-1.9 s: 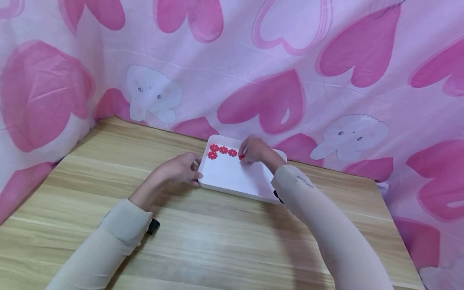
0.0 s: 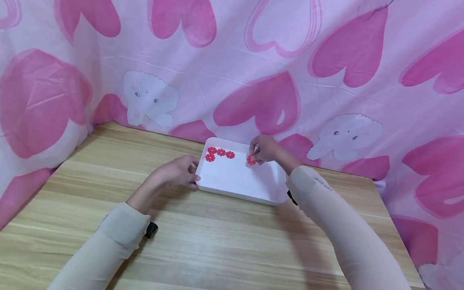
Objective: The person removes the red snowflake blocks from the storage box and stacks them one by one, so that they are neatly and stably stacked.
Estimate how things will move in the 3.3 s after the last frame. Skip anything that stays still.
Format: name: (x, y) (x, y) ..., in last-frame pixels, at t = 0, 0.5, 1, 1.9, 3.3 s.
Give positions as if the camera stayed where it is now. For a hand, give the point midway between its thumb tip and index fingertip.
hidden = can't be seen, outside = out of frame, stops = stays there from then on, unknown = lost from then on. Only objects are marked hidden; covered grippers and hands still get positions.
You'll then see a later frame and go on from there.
red snowflake block: (251, 160) (269, 158) (290, 166) (304, 183) (303, 184)
right hand: (252, 158) (270, 156) (293, 163) (307, 182) (273, 154)

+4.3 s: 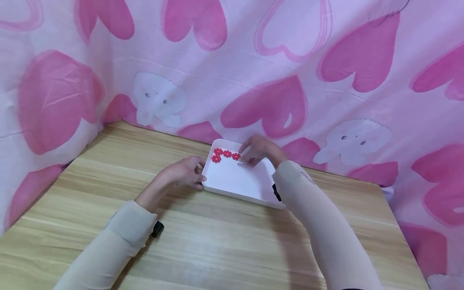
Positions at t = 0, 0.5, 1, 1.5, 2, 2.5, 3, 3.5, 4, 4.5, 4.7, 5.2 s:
red snowflake block: (236, 156) (236, 168) (235, 166) (243, 165) (261, 164) (281, 166) (306, 178) (310, 186) stops
right hand: (240, 158) (235, 165) (235, 167) (245, 163) (263, 162) (283, 164) (309, 177) (314, 186) (312, 184) (301, 168) (295, 164) (275, 157)

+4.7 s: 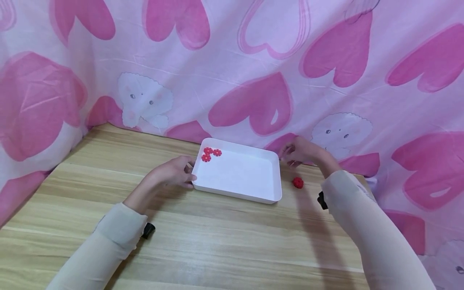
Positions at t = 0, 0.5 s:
right hand: (282, 159) (264, 154)

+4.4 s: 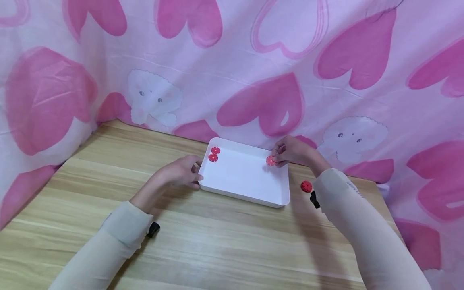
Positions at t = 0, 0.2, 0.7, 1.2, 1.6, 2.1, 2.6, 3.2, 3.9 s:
red snowflake block: (271, 161) (277, 160) (293, 167) (307, 180) (306, 184) (306, 185) (306, 185) (306, 185) hidden
right hand: (274, 160) (280, 159) (299, 167) (312, 180) (312, 184) (310, 179) (294, 163) (269, 156) (239, 158)

